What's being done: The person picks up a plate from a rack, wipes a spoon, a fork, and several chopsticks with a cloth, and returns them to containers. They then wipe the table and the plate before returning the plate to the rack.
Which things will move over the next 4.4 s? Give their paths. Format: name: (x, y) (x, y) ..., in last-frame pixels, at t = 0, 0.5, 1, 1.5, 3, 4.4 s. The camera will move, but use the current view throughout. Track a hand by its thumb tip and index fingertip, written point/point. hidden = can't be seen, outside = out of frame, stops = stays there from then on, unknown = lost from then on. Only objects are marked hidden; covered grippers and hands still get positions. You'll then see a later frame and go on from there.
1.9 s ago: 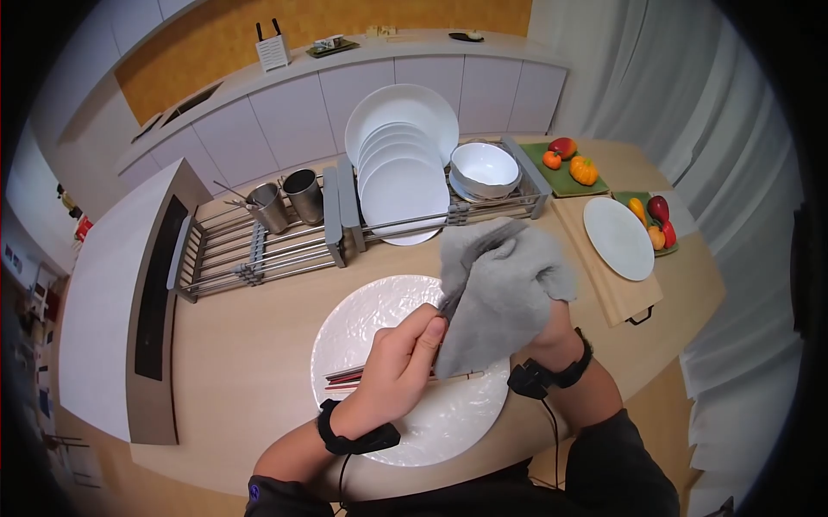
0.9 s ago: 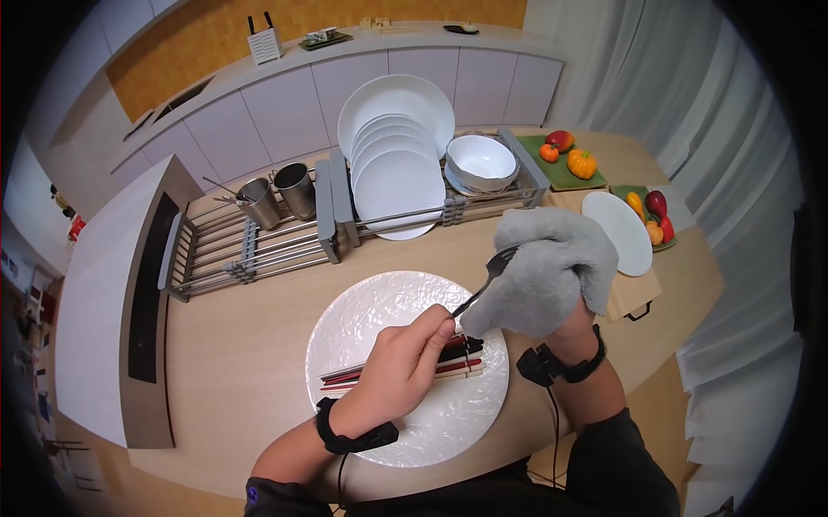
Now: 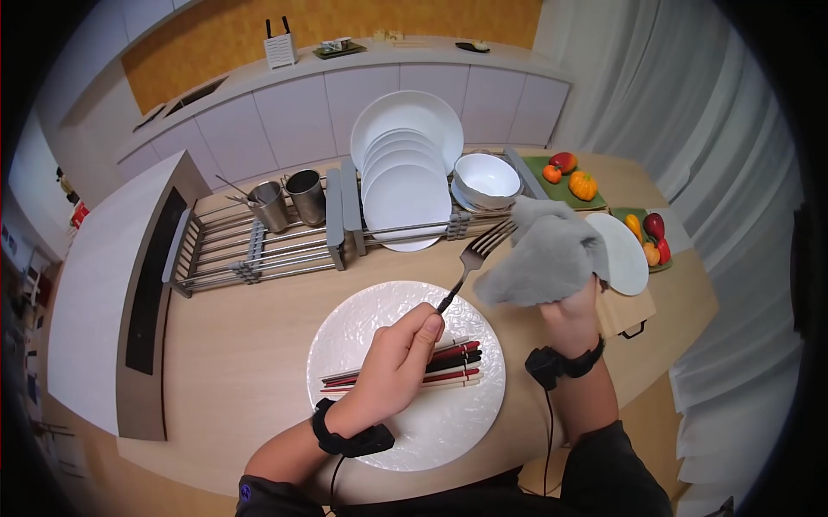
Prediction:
gray cloth: (543, 256) (512, 287) (534, 280) (547, 275) (593, 269) (558, 326)
metal fork: (459, 282) (468, 297) (475, 298) (473, 295) hidden hidden
left hand: (437, 321)/(431, 346) (445, 326)/(439, 348) (447, 329)/(438, 353) (444, 328)/(435, 352) (315, 282)/(314, 276) (232, 159)/(232, 155)
right hand: (568, 240)/(547, 223) (503, 288)/(494, 262) (508, 284)/(510, 248) (533, 267)/(531, 233) (582, 259)/(585, 234) (550, 313)/(542, 293)

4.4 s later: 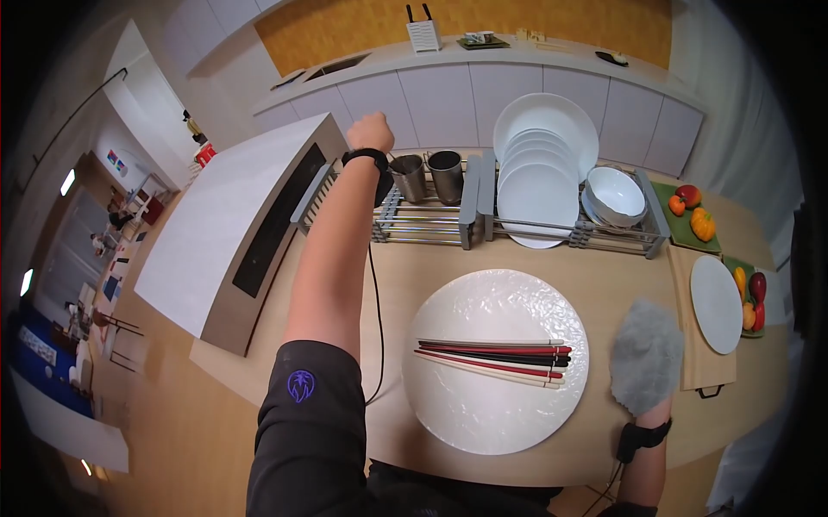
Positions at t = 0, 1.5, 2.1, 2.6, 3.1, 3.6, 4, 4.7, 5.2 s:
bundle of red, black and cream chopsticks: (494, 359) (516, 359) (507, 353) (513, 351) (512, 351) (513, 342) (509, 350) (504, 352) (495, 361)
left hand: (379, 127)/(379, 124) (507, 377)/(526, 345) (502, 366)/(526, 363) (504, 366)/(525, 368) (521, 369)/(510, 308) (507, 357)/(547, 329) (501, 361)/(514, 343) (497, 356)/(500, 347) (488, 331)/(484, 327)
right hand: (642, 340)/(640, 318) (625, 348)/(627, 335) (617, 347)/(619, 339) (615, 349)/(617, 340) (610, 353)/(615, 340) (614, 353)/(615, 345) (616, 348)/(618, 336) (612, 350)/(615, 327) (619, 341)/(621, 320)

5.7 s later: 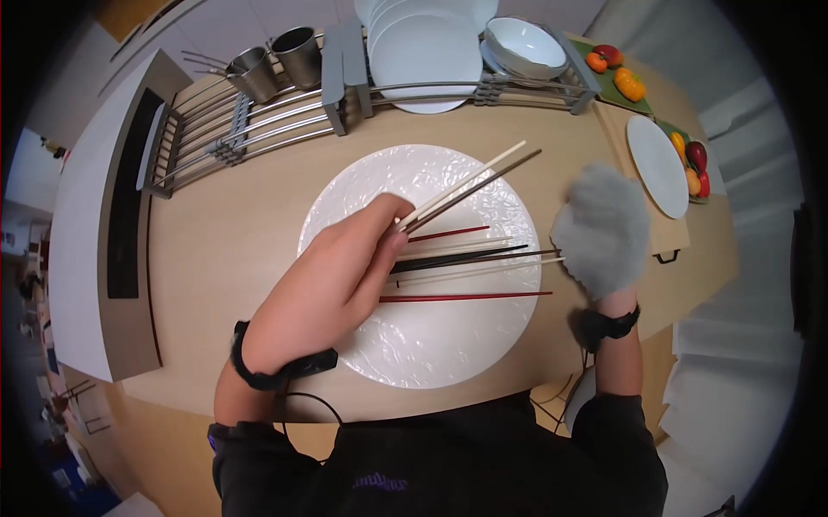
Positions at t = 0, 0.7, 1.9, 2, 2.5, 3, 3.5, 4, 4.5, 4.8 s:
gray cloth: (602, 230) (579, 256) (450, 159) (452, 156) (487, 143) (465, 160) (493, 149) (487, 132) (471, 140) (464, 147)
brown and cream chopstick pair: (440, 204) (401, 228) (375, 132) (378, 118) (428, 139) (412, 133) (430, 144) (428, 158) (424, 156) (417, 152)
left hand: (399, 238)/(405, 222) (357, 268)/(358, 259) (375, 182)/(391, 176) (379, 180)/(393, 176) (404, 203)/(426, 201) (395, 196)/(417, 226) (403, 198)/(421, 240) (390, 179)/(424, 233) (391, 187)/(417, 238) (394, 190)/(412, 231)
right hand: (577, 218)/(583, 199) (548, 235)/(560, 206) (431, 127)/(386, 112) (445, 140)/(394, 141) (508, 116)/(466, 95) (481, 145)/(443, 125) (519, 133)/(485, 106) (520, 120)/(493, 92) (495, 121)/(472, 96) (487, 133)/(457, 109)

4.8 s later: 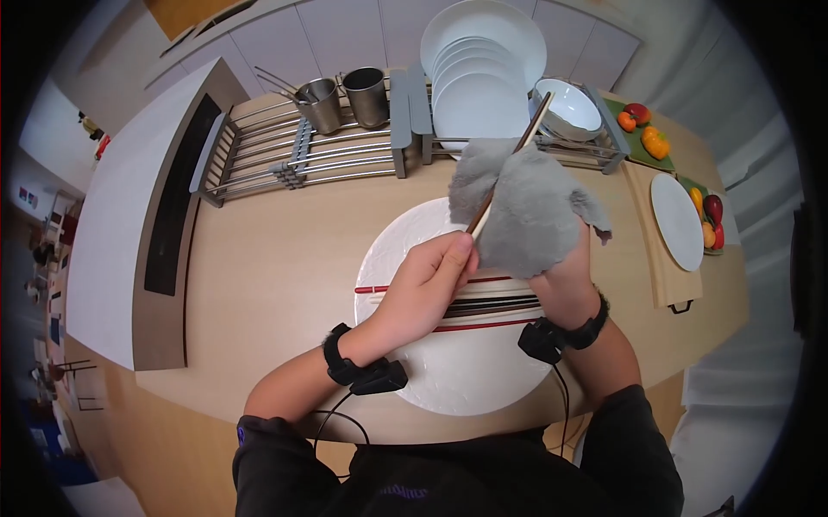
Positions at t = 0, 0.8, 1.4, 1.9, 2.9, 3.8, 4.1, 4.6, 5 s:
gray cloth: (524, 207) (589, 190) (593, 204) (583, 235) (554, 250) (545, 277) (622, 233) (611, 253) (552, 279)
brown and cream chopstick pair: (486, 207) (489, 207) (499, 212) (523, 224) (524, 230) (531, 248) (541, 268) (545, 271) (542, 245)
left hand: (466, 237)/(474, 273) (458, 232)/(448, 269) (462, 242)/(450, 281) (471, 256)/(457, 307) (467, 271)/(459, 318) (468, 281)/(452, 337) (475, 292)/(454, 338) (479, 297)/(459, 335) (476, 284)/(458, 328)
right hand: (544, 197)/(521, 174) (604, 177)/(581, 150) (594, 192)/(563, 174) (603, 215)/(575, 192) (554, 232)/(528, 203) (518, 270)/(509, 242) (576, 227)/(563, 181) (586, 256)/(566, 199) (499, 288)/(493, 234)

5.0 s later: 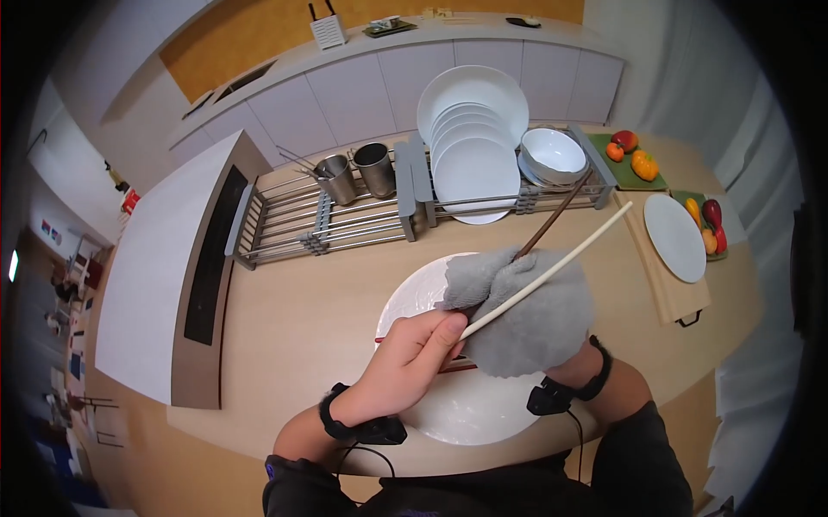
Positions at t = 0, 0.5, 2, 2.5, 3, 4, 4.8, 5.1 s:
gray cloth: (524, 310) (588, 261) (526, 286) (586, 253) (542, 282) (573, 251) (635, 288) (640, 291)
brown and cream chopstick pair: (512, 284) (532, 287) (506, 279) (510, 282) (501, 281) (499, 281) (308, 187) (322, 158)
left hand: (459, 320)/(451, 357) (471, 319)/(455, 355) (445, 313)/(433, 343) (448, 316)/(435, 345) (446, 311)/(434, 340) (449, 312)/(434, 340) (290, 217)/(281, 221) (295, 166)/(283, 170)
right hand: (479, 322)/(473, 281) (612, 251)/(574, 213) (533, 261)/(505, 243) (537, 249)/(541, 211) (555, 265)/(531, 241) (607, 253)/(590, 221) (610, 292)/(620, 273) (614, 298)/(625, 275)

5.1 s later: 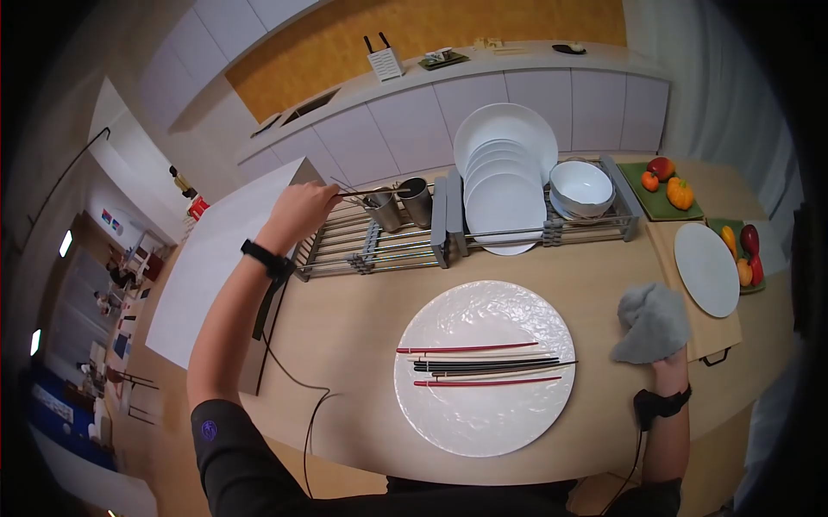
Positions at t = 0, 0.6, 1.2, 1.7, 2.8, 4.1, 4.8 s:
gray cloth: (649, 323) (642, 329) (634, 320) (634, 327) (628, 330) (563, 280) (560, 294)
brown and cream chopstick pair: (360, 193) (387, 185) stops
red and cream chopstick pair: (468, 350) (468, 350) (468, 350) (468, 350) (485, 340) (492, 300) (502, 296)
left hand: (339, 198)/(329, 200) (374, 186)/(371, 179) (367, 189)/(370, 168) (450, 313)/(452, 298) (454, 343)/(455, 337) (464, 314)/(466, 316) (474, 318)/(478, 321)
right hand: (623, 330)/(633, 307) (618, 334)/(621, 330) (656, 303)/(629, 285) (663, 313)/(639, 298) (638, 309)/(612, 298) (592, 269)/(563, 236) (577, 275)/(564, 248)

